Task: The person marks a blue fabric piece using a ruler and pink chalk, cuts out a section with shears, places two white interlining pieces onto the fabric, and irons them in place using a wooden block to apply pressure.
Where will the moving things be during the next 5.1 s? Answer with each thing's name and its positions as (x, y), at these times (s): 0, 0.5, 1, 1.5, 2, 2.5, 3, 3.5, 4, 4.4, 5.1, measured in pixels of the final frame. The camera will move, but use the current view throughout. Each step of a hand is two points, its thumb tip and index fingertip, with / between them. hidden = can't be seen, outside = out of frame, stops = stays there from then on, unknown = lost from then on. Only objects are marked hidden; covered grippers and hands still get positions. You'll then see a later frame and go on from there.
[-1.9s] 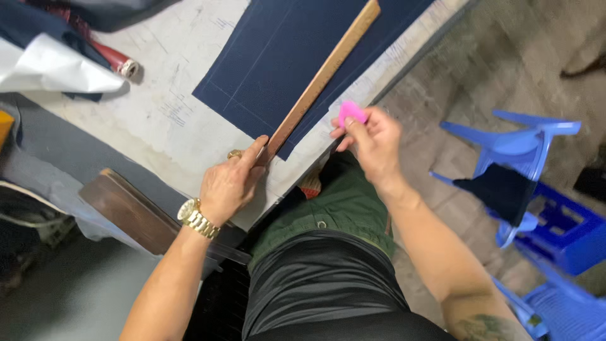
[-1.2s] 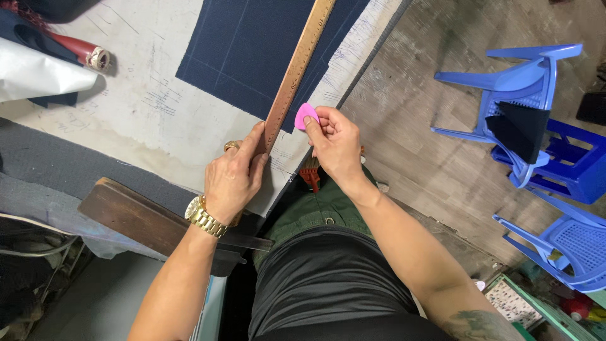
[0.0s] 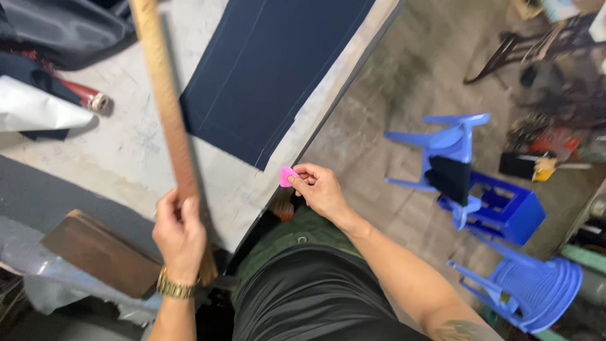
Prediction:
wooden ruler: (170, 118) (148, 219) (146, 185) (164, 209) stops
pink tailor's chalk: (287, 176) (346, 9) outside outside stops
navy fabric sleeve piece: (284, 52) (284, 52) (284, 52) (275, 47) (281, 36) (288, 38) stops
white interlining piece: (33, 107) (33, 107) (33, 107) (33, 107) outside (177, 97) (243, 121) (241, 132) (226, 128) stops
left hand: (187, 199)/(179, 189) (186, 230)/(167, 230) (214, 169)/(196, 169) (212, 147)/(178, 147) (106, 143)/(49, 164) (205, 134)/(151, 145) (269, 154)/(268, 157) (267, 173)/(271, 176) (248, 173)/(255, 176) (246, 168)/(252, 171) (250, 170)/(253, 178)
right hand: (291, 179)/(292, 171) (354, 8)/(354, 7) outside outside outside (239, 137)/(197, 128) (207, 84)/(201, 78) (204, 79)/(189, 64) (180, 75)/(165, 64) (174, 67)/(163, 57) (177, 73)/(170, 63)

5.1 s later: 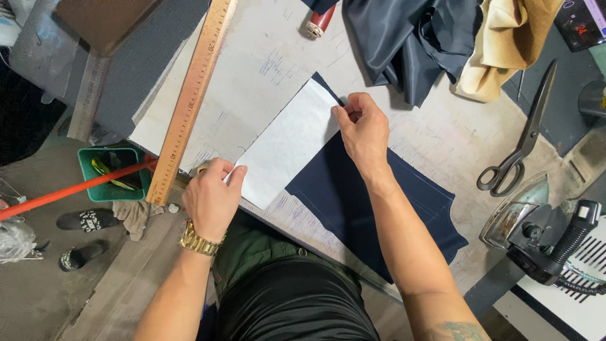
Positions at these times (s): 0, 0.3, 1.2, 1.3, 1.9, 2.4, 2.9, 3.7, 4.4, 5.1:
white interlining piece: (286, 143) (294, 136) (295, 131) stops
large metal shears: (526, 140) (526, 140) (526, 144) (510, 150) (393, 181) (392, 164) (385, 159) (388, 158) (374, 144) (377, 138)
left hand: (241, 167)/(231, 170) (285, 140)/(291, 125) (314, 140)/(318, 110) (309, 151)/(311, 124) stops
right hand: (337, 108)/(345, 103) (336, 108)/(345, 104) (499, 172)/(509, 160) (487, 174)/(504, 164) (403, 213)/(396, 212) (398, 199)/(395, 186) (392, 195)/(391, 179) (394, 196)/(394, 192) (381, 183)/(381, 170) (381, 185)/(383, 168)

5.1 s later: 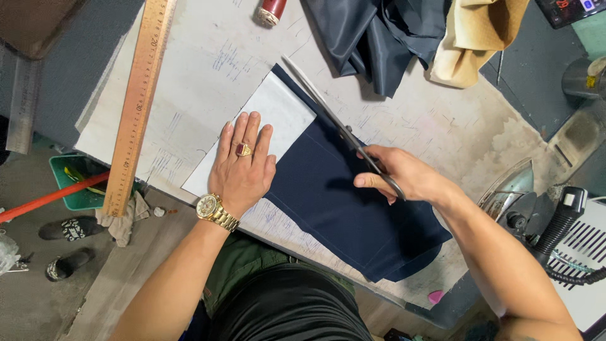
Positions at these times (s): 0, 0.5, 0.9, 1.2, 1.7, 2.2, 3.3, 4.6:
white interlining piece: (266, 126) (266, 126) (266, 126) (266, 126) (266, 126) (266, 126) (266, 126) (224, 184)
thin white interlining strip: (295, 73) (305, 80) (305, 80) (305, 80) (305, 80) (306, 79) hidden hidden
large metal shears: (347, 134) (340, 150) (353, 151) (406, 150) (399, 151) (407, 159) (396, 170) (309, 255)
brown rectangular block: (38, 17) (38, 17) (38, 17) (38, 17) (38, 17) outside (276, 89) (276, 89)
left hand: (273, 153)/(271, 125) (274, 155)/(271, 125) (274, 155)/(272, 127) (273, 156)/(271, 127) (258, 146)/(261, 123) (65, 7)/outside (209, 196)/(215, 192) (219, 207)/(208, 191)
right hand: (353, 184)/(357, 165) (344, 191)/(351, 175) (356, 190)/(364, 175) (406, 199)/(423, 171) (401, 175)/(410, 161) (319, 107)/(320, 93) (397, 214)/(414, 184) (332, 276)/(341, 277)

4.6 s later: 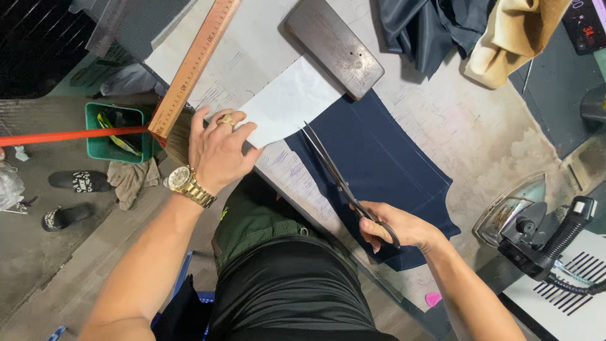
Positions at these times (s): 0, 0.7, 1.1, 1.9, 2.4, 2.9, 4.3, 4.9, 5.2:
white interlining piece: (284, 102) (299, 96) (299, 96) (299, 96) (299, 96) (299, 96) (299, 96) (299, 96) (313, 79)
small white interlining offcut: hidden hidden hidden hidden (262, 127) (230, 124) hidden hidden hidden
large metal shears: (343, 187) (324, 171) (320, 167) (316, 154) (318, 159) (411, 140) (447, 138) stops
brown rectangular block: (334, 47) (334, 47) (334, 47) (334, 47) (334, 47) (334, 47) (334, 47) (334, 47) (375, 5)
left hand: (259, 145)/(254, 126) (258, 134)/(244, 112) (258, 134)/(243, 111) (256, 135)/(243, 111) (254, 130)/(237, 112) (207, 126)/(199, 119) outside outside outside
right hand: (355, 220)/(359, 231) (328, 206)/(328, 194) (324, 202)/(327, 203) (325, 189)/(331, 194) (327, 197)/(336, 197) (383, 176)/(389, 181) (275, 89)/(285, 83) (327, 93)/(355, 105) (313, 96)/(337, 96)

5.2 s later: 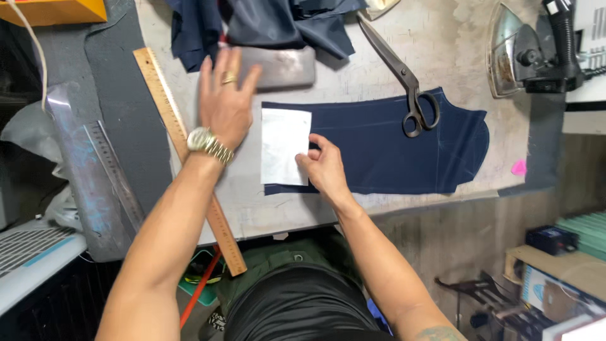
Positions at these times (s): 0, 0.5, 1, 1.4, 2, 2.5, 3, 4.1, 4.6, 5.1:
white interlining piece: (285, 147) (315, 145) (352, 136) (316, 143) (294, 144) (288, 145) (288, 145) (285, 151) stops
white interlining piece: hidden (335, 149) (363, 155) (382, 143) (382, 149) stops
steam iron: (530, 52) (530, 52) (530, 52) (530, 52) (530, 52) (530, 52) (530, 52) (530, 52) (531, 70) (532, 90)
left hand: (255, 87)/(258, 66) (275, 153)/(280, 132) (336, 153)/(337, 128) (296, 155)/(293, 126) (286, 160)/(283, 123) (279, 159)/(275, 122) (275, 159)/(274, 120) (275, 167)/(277, 134) (276, 180)/(275, 146) (272, 178)/(272, 143)
right hand: (297, 158)/(308, 137) (335, 151)/(347, 143) (369, 158)/(386, 149) (347, 153)/(358, 140) (297, 167)/(307, 137) (292, 167)/(300, 134) (290, 170)/(299, 136) (491, 59)/(497, 54) unknown

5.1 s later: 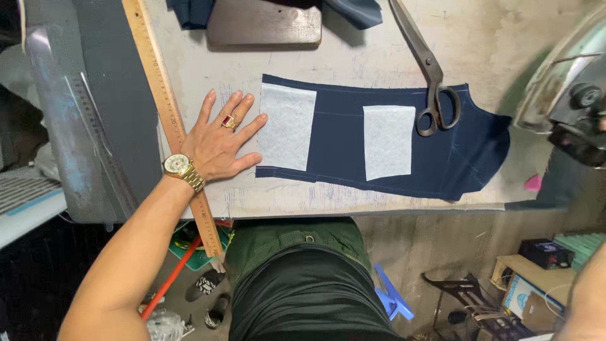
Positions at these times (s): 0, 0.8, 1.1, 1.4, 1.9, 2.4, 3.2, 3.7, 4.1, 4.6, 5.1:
brown rectangular block: (264, 26) (264, 26) (264, 26) (264, 26) (264, 26) (264, 26) (264, 26) (264, 26) (272, 23) (179, 86) (181, 145)
steam iron: (573, 95) (255, 118) (239, 159) (245, 207) (240, 138) (231, 90) (244, 133) (252, 168) (251, 174) (240, 147) (243, 105)
left hand: (262, 155)/(267, 116) (175, 131)/(161, 106) (172, 130)/(159, 105) (173, 130)/(162, 104) (170, 130)/(159, 104) (161, 130)/(154, 102) (162, 129)/(154, 103) (186, 98)/(187, 89) (266, 52)/(271, 12) (196, 113)/(163, 82) (197, 163)/(168, 147)
right hand: outside/(597, 99) (261, 91)/(296, 99) (242, 153)/(273, 155) (237, 231)/(267, 217) (254, 137)/(288, 134) (251, 96)/(289, 92) (249, 134)/(282, 133) (240, 182)/(273, 173) (243, 185)/(280, 181) (244, 131)/(278, 139) (249, 75)/(287, 85)

